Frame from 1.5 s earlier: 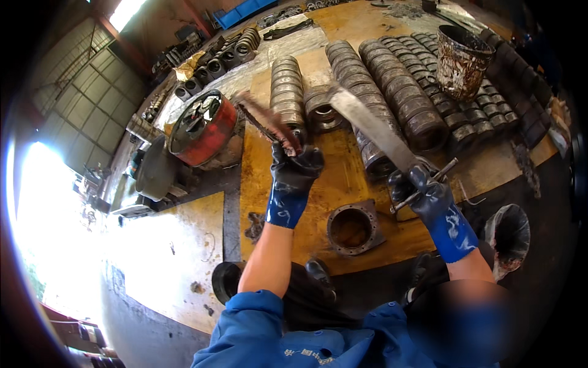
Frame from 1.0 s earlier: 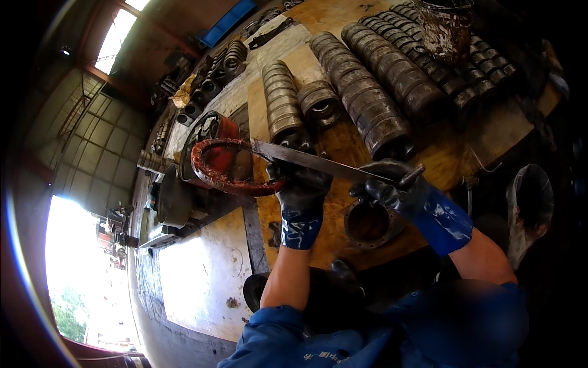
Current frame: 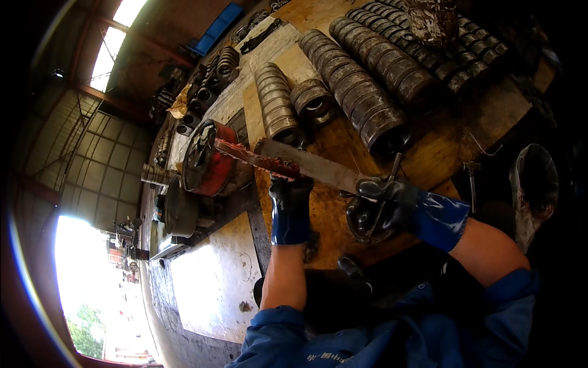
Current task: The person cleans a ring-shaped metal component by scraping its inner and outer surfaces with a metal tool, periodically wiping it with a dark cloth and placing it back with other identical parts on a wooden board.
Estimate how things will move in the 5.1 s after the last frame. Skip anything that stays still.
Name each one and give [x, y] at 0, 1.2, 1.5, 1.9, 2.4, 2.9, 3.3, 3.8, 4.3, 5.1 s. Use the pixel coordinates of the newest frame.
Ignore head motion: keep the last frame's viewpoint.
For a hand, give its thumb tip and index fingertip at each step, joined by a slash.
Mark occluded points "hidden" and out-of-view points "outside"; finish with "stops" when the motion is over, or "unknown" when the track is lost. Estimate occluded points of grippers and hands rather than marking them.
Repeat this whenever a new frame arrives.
greasy metal ring: [257, 159] [328, 195] [344, 195] [309, 163] [303, 147] [322, 159] [330, 172] [329, 179] [327, 192] [330, 182]
long flat metal scraper: [320, 169] [376, 179] [378, 180] [376, 144] [366, 166] [370, 149] [351, 172] [356, 164] [352, 186] [370, 168]
left hand: [270, 174]/[276, 159] [299, 188]/[297, 183] [321, 194]/[323, 188] [292, 179]/[293, 173] [286, 168]/[292, 163] [304, 171]/[303, 170] [312, 176]/[311, 173] [309, 176]/[313, 176] [318, 188]/[315, 189] [316, 180]/[316, 180]
right hand: [364, 187]/[349, 198] [406, 170]/[400, 187] [406, 174]/[402, 188] [406, 152]/[395, 161] [390, 166]/[372, 176] [397, 161]/[385, 166] [390, 182]/[382, 181] [396, 178]/[389, 178] [401, 197]/[387, 186] [404, 178]/[398, 171]

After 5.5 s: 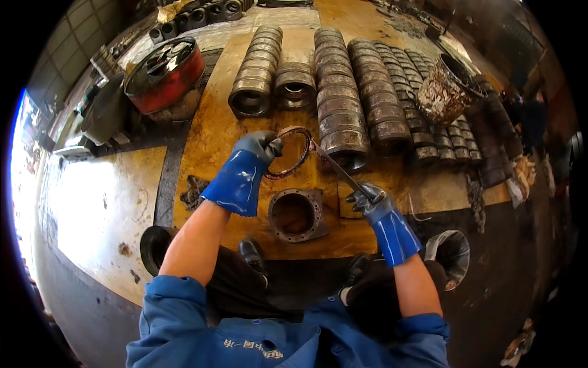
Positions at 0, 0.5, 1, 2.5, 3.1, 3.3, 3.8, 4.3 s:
greasy metal ring: [287, 153] [287, 134] [287, 119] [267, 113] [273, 120] [279, 128] [287, 143] [288, 152]
long flat metal scraper: [342, 172] [328, 174] [319, 174] [328, 171] [339, 166] [343, 166] [334, 164] [338, 160]
left hand: [278, 141]/[280, 144] [274, 129]/[279, 127] [269, 119]/[273, 114] [235, 109]/[246, 110] [241, 112]/[250, 114] [248, 115]/[258, 119] [263, 125]/[270, 130] [265, 130]/[272, 136]
right hand: [364, 188]/[355, 183] [349, 194]/[343, 193] [339, 196]/[333, 194] [360, 186]/[344, 192] [369, 181]/[351, 185] [372, 181]/[354, 185] [368, 182]/[350, 185] [370, 184]/[352, 181]

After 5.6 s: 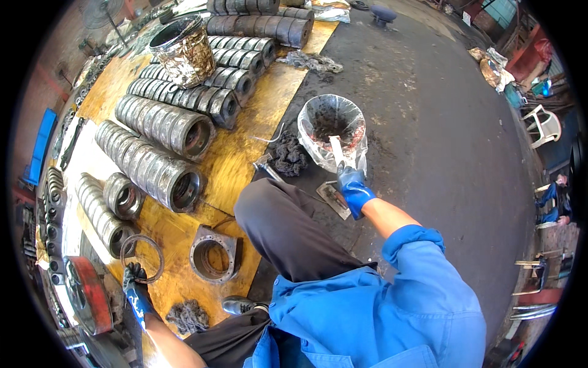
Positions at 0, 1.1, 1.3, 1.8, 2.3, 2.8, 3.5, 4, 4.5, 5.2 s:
greasy metal ring: [142, 259] [147, 245] [139, 254] [124, 242] [111, 240] [114, 264] [101, 279] [116, 281] [161, 277] [124, 247]
long flat metal scraper: [337, 152] [366, 155] [368, 165] [323, 83] [143, 222] [124, 214] [134, 276] [132, 269] [161, 247] [175, 253]
left hand: [126, 268]/[130, 264] [130, 256]/[134, 251] [123, 268]/[127, 262] [118, 267]/[119, 258] [112, 268]/[111, 256] [114, 280]/[111, 268] [111, 289]/[104, 272] [104, 292]/[107, 280] [140, 277]/[141, 273] [120, 271]/[121, 260]
right hand: [344, 176]/[344, 166] [380, 164]/[371, 164] [384, 177]/[375, 178] [354, 104]/[338, 106] [166, 214]/[166, 225] [160, 203]/[153, 220] [163, 278]/[165, 286] [155, 253]/[164, 269] [179, 222]/[186, 234] [187, 234]/[190, 247]

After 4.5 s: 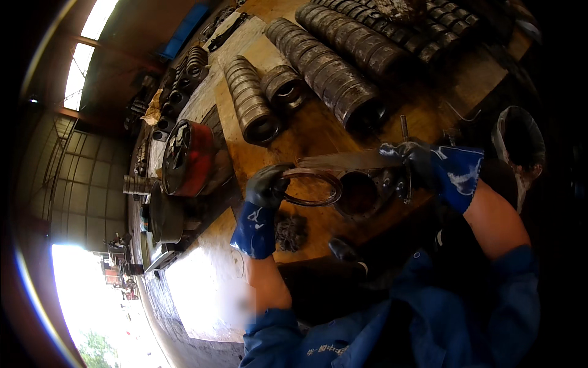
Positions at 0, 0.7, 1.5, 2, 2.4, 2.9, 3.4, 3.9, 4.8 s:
greasy metal ring: [309, 187] [280, 136] [310, 153] [314, 144] [319, 128] [314, 139] [307, 135] [287, 146] [306, 169]
long flat metal scraper: [345, 161] [343, 172] [344, 128] [342, 137] [335, 134] [330, 139] [331, 144] [337, 139] [330, 154]
left hand: [284, 176]/[286, 172] [259, 158]/[267, 147] [291, 160]/[292, 155] [296, 162]/[296, 153] [274, 159]/[279, 151] [319, 124]/[305, 117] [298, 130]/[294, 128] [266, 152]/[272, 150] [287, 168]/[291, 167]
right hand: [387, 147]/[381, 163] [370, 162]/[360, 175] [385, 149]/[376, 145] [374, 147]/[368, 145] [368, 150]/[358, 142] [360, 146]/[347, 145] [364, 140]/[359, 143] [377, 145]/[370, 146] [373, 173]/[361, 156]

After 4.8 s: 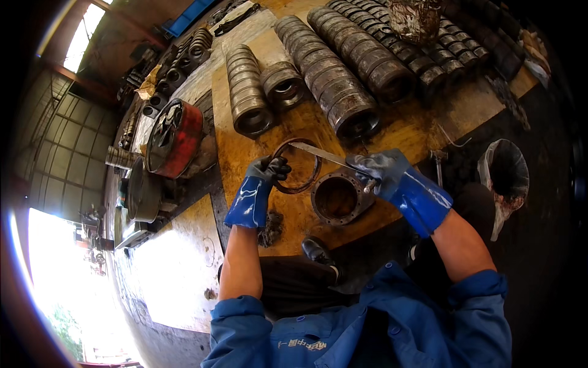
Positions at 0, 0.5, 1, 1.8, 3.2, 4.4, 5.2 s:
greasy metal ring: [296, 166] [284, 153] [274, 146] [250, 125] [276, 166] [292, 162] [277, 175]
long flat metal scraper: [323, 155] [338, 148] [330, 157] [303, 166] [325, 159] [441, 70] [494, 200]
left hand: [278, 162]/[281, 161] [262, 151]/[269, 152] [251, 148]/[258, 147] [237, 145]/[241, 136] [259, 157]/[268, 162] [267, 159]/[272, 157] [264, 161]/[267, 165]
right hand: [362, 179]/[353, 161] [368, 158]/[359, 154] [354, 158]/[350, 165] [334, 174]/[327, 186] [362, 171]/[352, 164] [472, 114]/[456, 105] [489, 226]/[492, 218]

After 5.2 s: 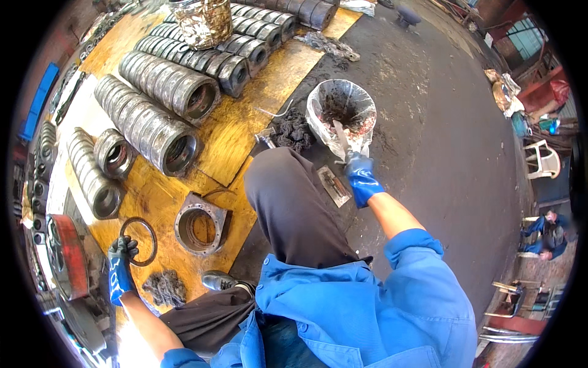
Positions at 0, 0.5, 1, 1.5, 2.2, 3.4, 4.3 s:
greasy metal ring: [138, 242] [142, 242] [145, 242] [148, 240] [148, 246] stops
long flat metal scraper: [342, 138] [359, 156] [348, 109] [339, 128] [354, 129] [365, 117] [390, 130]
left hand: [121, 237]/[126, 238] [126, 237]/[130, 239] [130, 235]/[135, 237] [135, 233]/[138, 234] [133, 239]/[137, 241] stops
right hand: [351, 162]/[351, 153] [368, 171]/[366, 163] [339, 122]/[332, 132] [349, 131]/[351, 141] [372, 137]/[374, 136] [378, 122]/[376, 133] [408, 133]/[400, 142]

